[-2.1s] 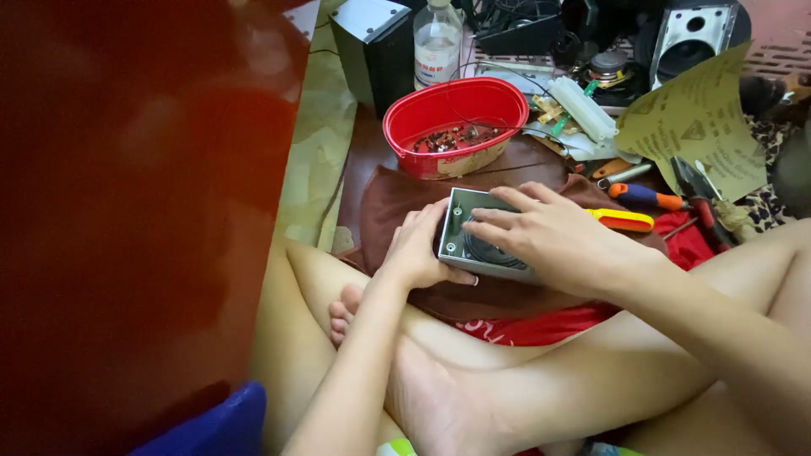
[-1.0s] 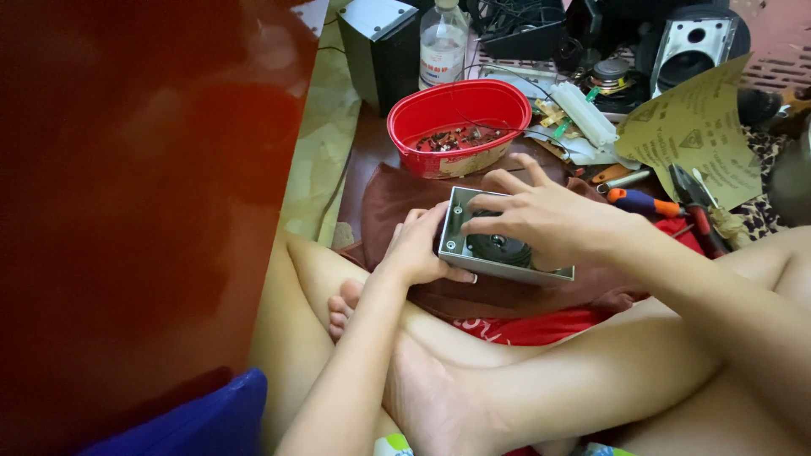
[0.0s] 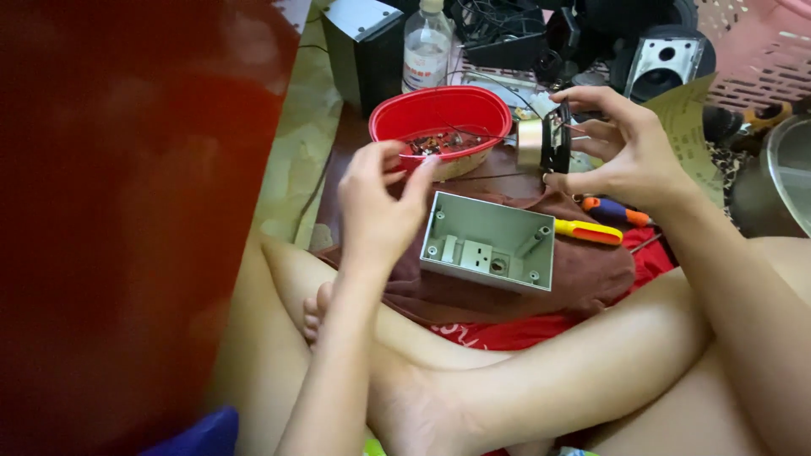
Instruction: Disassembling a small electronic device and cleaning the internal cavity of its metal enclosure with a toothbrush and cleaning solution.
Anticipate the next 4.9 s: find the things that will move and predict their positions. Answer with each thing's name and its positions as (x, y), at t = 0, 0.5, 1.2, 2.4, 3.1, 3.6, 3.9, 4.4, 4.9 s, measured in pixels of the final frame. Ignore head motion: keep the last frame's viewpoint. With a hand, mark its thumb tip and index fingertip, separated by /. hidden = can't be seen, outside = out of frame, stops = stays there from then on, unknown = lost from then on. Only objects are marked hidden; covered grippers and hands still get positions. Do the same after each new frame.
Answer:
small black speaker driver with metal magnet: (546, 142) (500, 160) (477, 169) (368, 202) (358, 205) stops
left hand: (431, 164)/(405, 152) (555, 161)/(514, 177) (499, 142)/(491, 163) (380, 220)/(347, 184) (482, 147)/(469, 176) outside/(795, 223) outside/(780, 241) outside/(772, 241) outside/(771, 240)
right hand: (560, 191)/(558, 101) (504, 214)/(509, 116) (494, 218)/(495, 114) (605, 175)/(609, 127) (651, 148)/(644, 134) (803, 209)/outside (809, 220)/(805, 205) outside outside

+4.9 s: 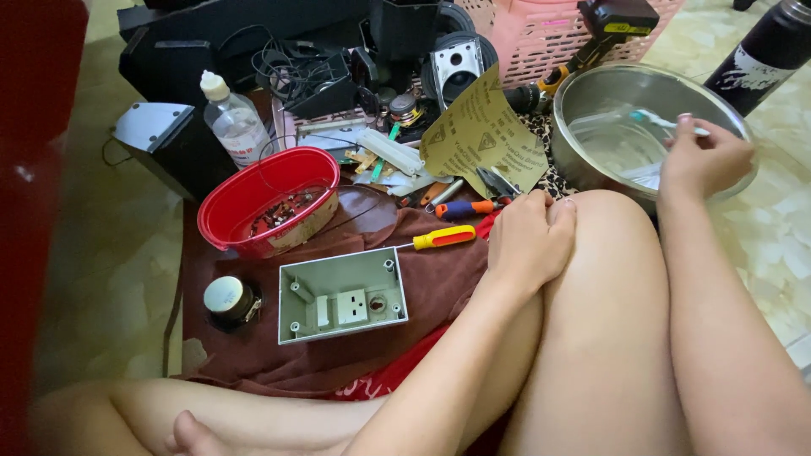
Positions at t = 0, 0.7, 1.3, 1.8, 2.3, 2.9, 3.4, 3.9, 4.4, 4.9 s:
gray rectangular enclosure: (342, 295) (342, 295) (342, 295) (317, 315) stops
white and teal toothbrush: (674, 125) (622, 147) (309, 286) (272, 334) (260, 361) (251, 351) (264, 338) (247, 337) (241, 346) (248, 346)
left hand: (566, 206)/(551, 213) (560, 207)/(545, 217) (266, 336)/(216, 284) (308, 375)/(256, 277) (310, 369)/(252, 276) stops
right hand: (689, 120)/(690, 125) (644, 131)/(646, 140) (386, 217)/(380, 211) (345, 287)/(339, 274) (345, 310)/(345, 314) (352, 296)/(348, 295) (348, 302)/(319, 281) (309, 307)/(294, 302) (268, 329)/(285, 330) (261, 334)/(275, 333)

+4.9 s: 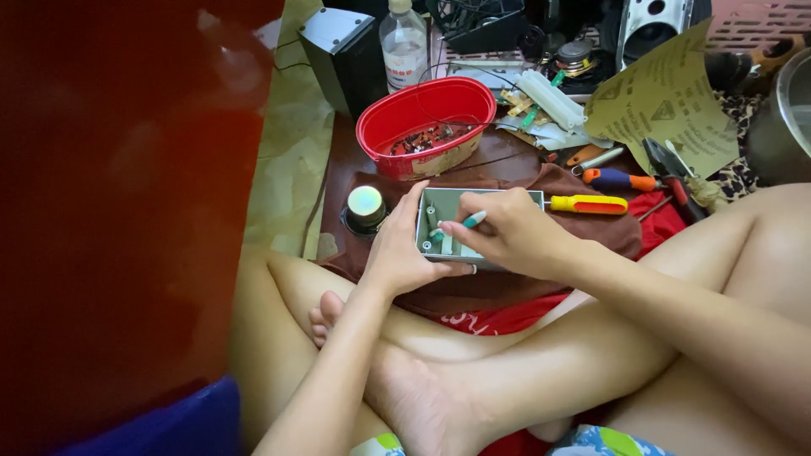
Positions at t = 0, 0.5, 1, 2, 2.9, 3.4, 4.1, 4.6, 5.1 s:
right hand: (451, 227)/(462, 230) (452, 226)/(464, 233) (446, 226)/(468, 237) (448, 208)/(469, 238) (458, 189)/(477, 224) (456, 199)/(477, 234) (441, 236)/(470, 252) (449, 215)/(474, 238) (457, 218)/(478, 242)

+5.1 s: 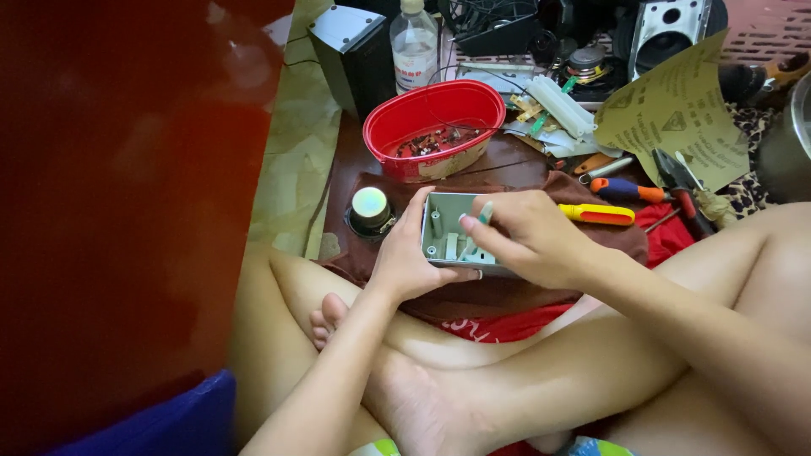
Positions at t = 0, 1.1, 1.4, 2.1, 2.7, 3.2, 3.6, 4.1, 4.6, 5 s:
white and teal toothbrush: (478, 228) (494, 222) (507, 219) (492, 218) (507, 223) (504, 221) (514, 222) (517, 225) (515, 222) (527, 218)
right hand: (470, 219)/(490, 244) (488, 212)/(485, 239) (501, 196)/(505, 228) (489, 201)/(503, 230) (498, 208)/(498, 230) (498, 214)/(502, 234) (508, 212)/(510, 233) (508, 218)/(521, 239) (508, 214)/(512, 238) (519, 209)/(526, 233)

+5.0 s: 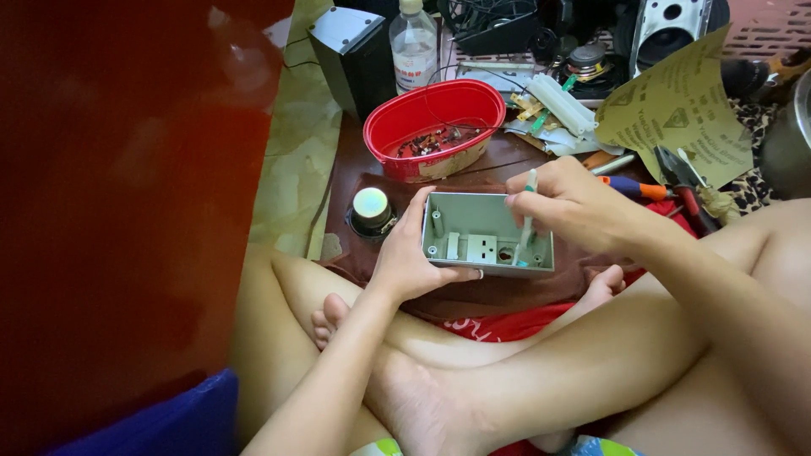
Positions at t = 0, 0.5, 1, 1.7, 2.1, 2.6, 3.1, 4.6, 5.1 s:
white and teal toothbrush: (527, 218) (529, 216) (528, 221) (537, 217) (548, 210) (515, 212) (532, 186) (535, 199) (531, 204)
right hand: (519, 209)/(527, 233) (523, 207)/(530, 232) (518, 212)/(527, 238) (538, 201)/(532, 220) (547, 169)/(531, 203) (503, 201)/(518, 215) (542, 139)/(536, 171) (525, 140)/(550, 201) (521, 152)/(542, 210)

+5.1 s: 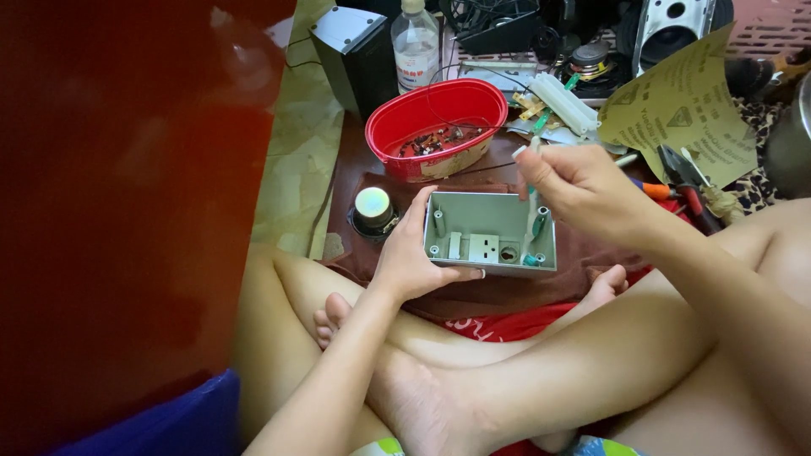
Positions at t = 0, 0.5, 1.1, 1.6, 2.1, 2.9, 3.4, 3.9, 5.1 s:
white and teal toothbrush: (532, 201) (527, 206) (524, 209) (520, 214) (525, 210) (564, 180) (556, 184) (562, 181) (538, 180)
right hand: (521, 148)/(543, 207) (518, 162)/(525, 209) (512, 169)/(519, 214) (506, 176)/(515, 220) (512, 171)/(520, 216) (545, 144)/(554, 166) (536, 149)/(552, 165) (548, 140)/(558, 163) (520, 168)/(536, 149)

